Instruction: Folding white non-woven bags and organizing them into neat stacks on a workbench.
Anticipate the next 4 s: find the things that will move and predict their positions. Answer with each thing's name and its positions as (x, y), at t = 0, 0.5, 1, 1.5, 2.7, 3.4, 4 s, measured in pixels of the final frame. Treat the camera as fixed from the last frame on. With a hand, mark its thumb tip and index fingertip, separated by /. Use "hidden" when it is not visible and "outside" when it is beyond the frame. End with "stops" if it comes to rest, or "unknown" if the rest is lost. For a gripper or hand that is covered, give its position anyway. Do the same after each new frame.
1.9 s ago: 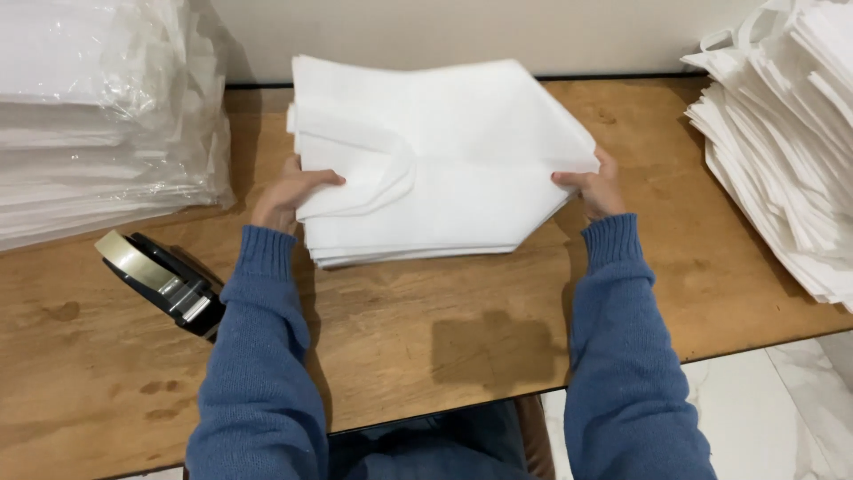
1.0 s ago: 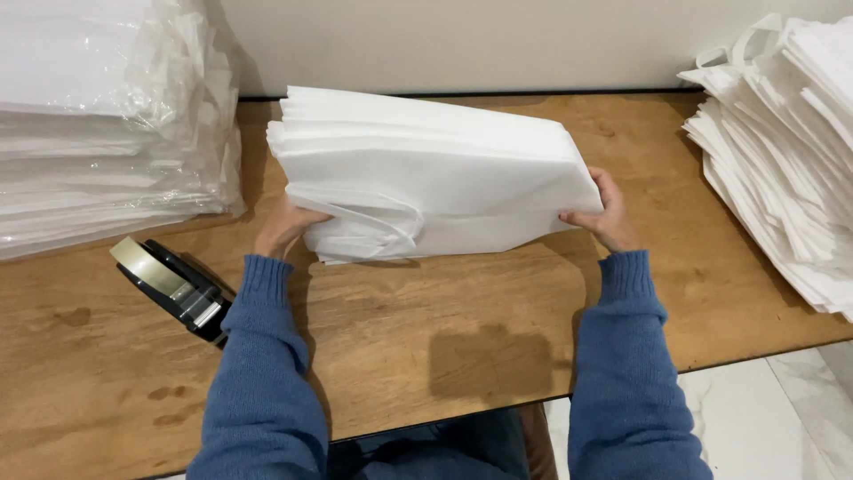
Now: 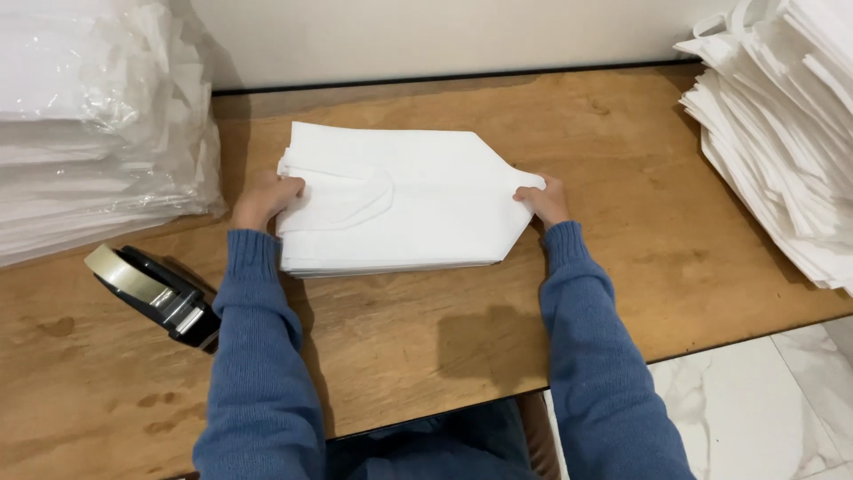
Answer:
left hand: (300, 198)/(291, 191) (495, 148)/(492, 116) (477, 159)/(480, 141) (531, 186)/(509, 174) (518, 188)/(503, 182) (499, 177)/(500, 174) (511, 188)/(505, 173)
right hand: (513, 197)/(518, 183) (510, 194)/(517, 179) (532, 185)/(543, 183) (531, 160)/(534, 155) (529, 169)/(527, 155) (534, 179)/(534, 175) (529, 186)/(544, 172)

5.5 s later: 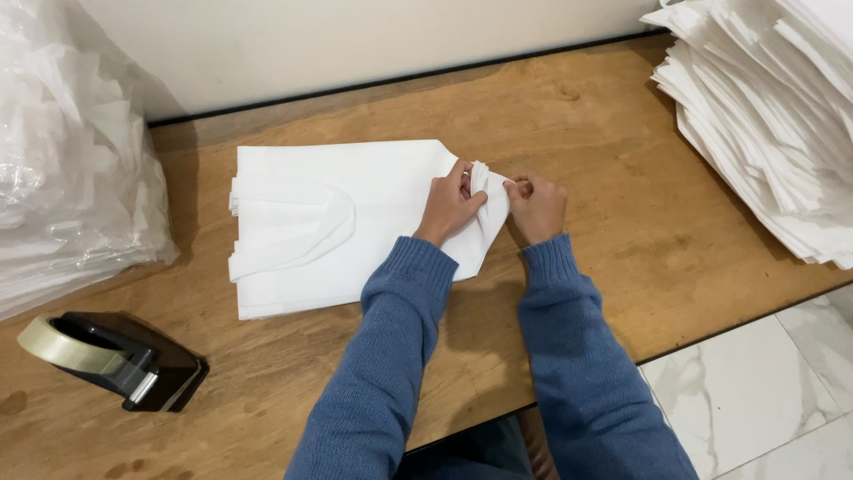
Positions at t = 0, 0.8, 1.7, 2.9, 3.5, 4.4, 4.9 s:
left hand: (484, 198)/(475, 180) (485, 198)/(474, 173) (490, 202)/(476, 181) (493, 201)/(475, 177) (500, 203)/(478, 178) (493, 200)/(474, 172) (493, 209)/(467, 153)

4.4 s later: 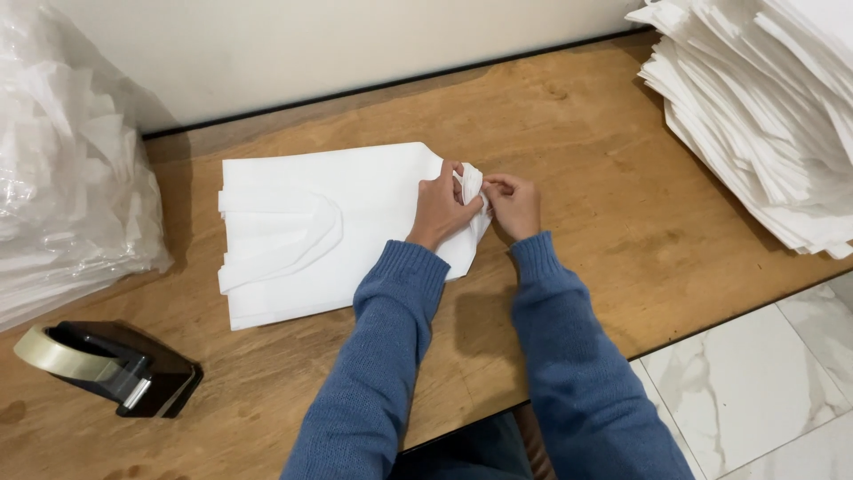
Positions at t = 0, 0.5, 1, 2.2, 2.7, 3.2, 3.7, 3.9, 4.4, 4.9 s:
stack of white non-woven bags: (350, 231) (348, 232) (350, 232) (361, 224) (363, 219) (351, 195) (332, 143) (332, 141) (325, 146) (325, 146)
left hand: (481, 199)/(462, 172) (481, 209)/(454, 153) (480, 207)/(454, 152) (402, 331)/(394, 328) (360, 328)/(351, 336) (346, 291)/(343, 290) (339, 218)/(338, 222) (358, 216)/(356, 222) (603, 206)/(592, 208) (783, 150)/(813, 120)
right hand: (488, 183)/(483, 178) (498, 183)/(491, 172) (486, 189)/(488, 185) (430, 275)/(430, 269) (437, 313)/(434, 306) (419, 274)/(418, 268) (398, 203)/(398, 205) (398, 218)/(393, 208) (607, 216)/(608, 203) (834, 140)/outside

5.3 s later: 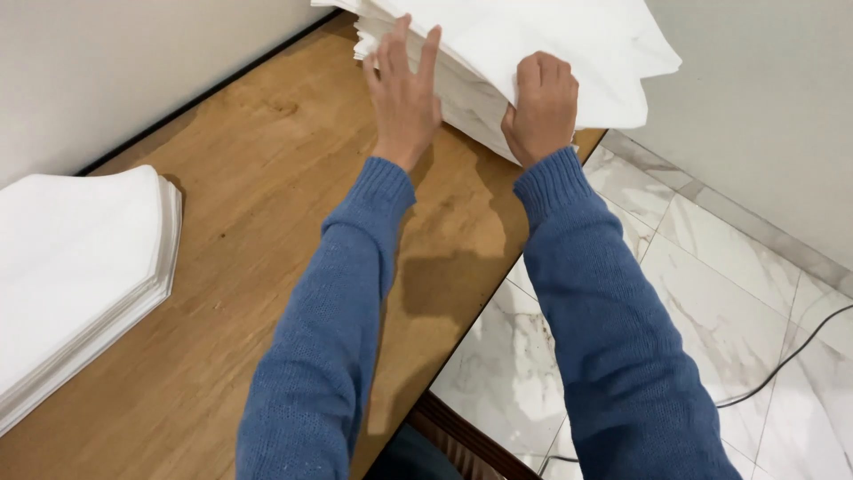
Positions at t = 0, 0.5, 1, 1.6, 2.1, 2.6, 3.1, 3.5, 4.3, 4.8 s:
white non-woven bag: (520, 40) (270, 236) outside (178, 457) (194, 438) (194, 438) (194, 438) (194, 438) hidden hidden
white non-woven bag: hidden (524, 30) (524, 30) (524, 30) (524, 30) (512, 16) (373, 93) (48, 414) (168, 456) (174, 440)
left hand: (410, 91)/(432, 32) (210, 310)/(208, 274) outside (179, 420)/(148, 393) (394, 162)/(386, 145) (441, 92)/(456, 26) (253, 103)/(265, 47) outside/(25, 438) outside (340, 281)/(333, 243)
right hand: (529, 106)/(525, 82) (390, 262)/(387, 262) (271, 449)/(257, 416) (201, 407)/(183, 381) (443, 127)/(448, 96) (497, 99)/(525, 36) (483, 162)/(433, 124) (272, 353)/(227, 351) (276, 441)/(252, 415) (368, 216)/(361, 180)

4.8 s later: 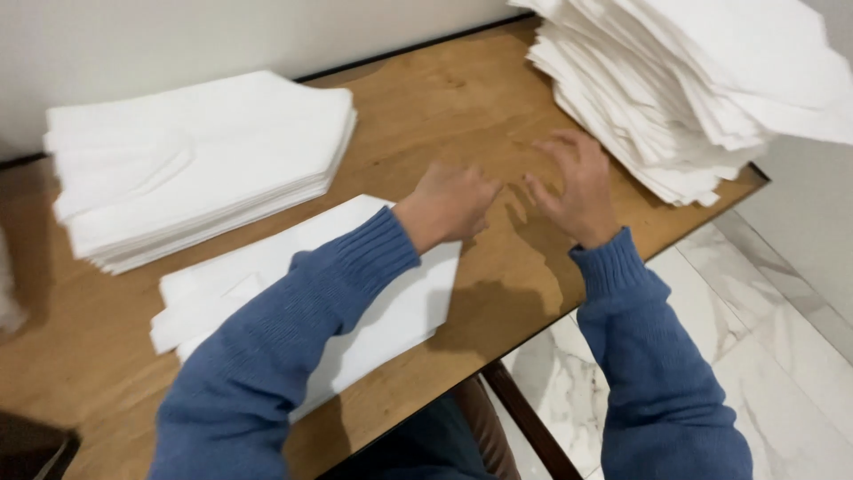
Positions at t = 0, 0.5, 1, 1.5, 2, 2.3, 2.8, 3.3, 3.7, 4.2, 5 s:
white non-woven bag: (746, 40) (746, 40) (724, 34) (433, 103) (309, 300) (315, 304) (313, 275) (313, 275) (313, 275) (313, 275) hidden
white non-woven bag: hidden hidden hidden (588, 27) (588, 27) (588, 27) (588, 27) (588, 27) outside (372, 150) (276, 332)
left hand: (485, 224)/(489, 192) (623, 146)/(640, 124) (573, 101)/(623, 30) (322, 123)/(346, 92) (263, 421)/(255, 367) (284, 383)/(258, 369) (538, 164)/(539, 152) (618, 112)/(659, 71) (561, 43)/outside (288, 207)/(306, 171) (383, 307)/(381, 251)
right hand: (529, 178)/(537, 145) (684, 89)/(754, 41) (710, 115)/(713, 71) (555, 169)/(521, 145) (396, 333)/(369, 322) (399, 346)/(376, 324) (604, 130)/(628, 90) (687, 101)/(733, 64) (708, 109)/(697, 80) (504, 227)/(470, 208) (444, 276)/(441, 247)

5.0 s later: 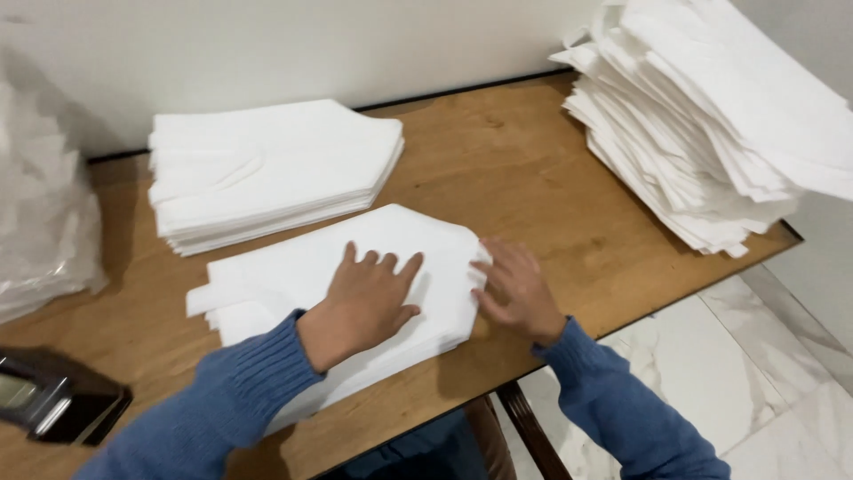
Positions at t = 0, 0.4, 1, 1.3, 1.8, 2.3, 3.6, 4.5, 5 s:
white non-woven bag: (340, 300) (395, 261) (395, 261) (395, 261) (395, 261) hidden hidden hidden hidden
white non-woven bag: (740, 87) (740, 87) (741, 94) (622, 122) (339, 278) (345, 274) (339, 283) hidden hidden
white non-woven bag: hidden hidden hidden (770, 86) (770, 86) (770, 86) (674, 102) (347, 289) (331, 269)
left hand: (418, 309)/(421, 259) (628, 200)/(648, 173) (602, 167)/(631, 131) (482, 97)/(506, 73) (244, 361)/(253, 356) (426, 304)/(425, 271) (530, 112)/(580, 28) (315, 337)/(312, 308) (594, 212)/(608, 195)
right hand: (476, 291)/(476, 263) (703, 150)/(752, 105) (721, 157)/(725, 123) (683, 195)/(666, 140) (431, 298)/(398, 293) (429, 333)/(419, 304) (714, 200)/(714, 152) (443, 329)/(425, 295) (648, 183)/(675, 148)

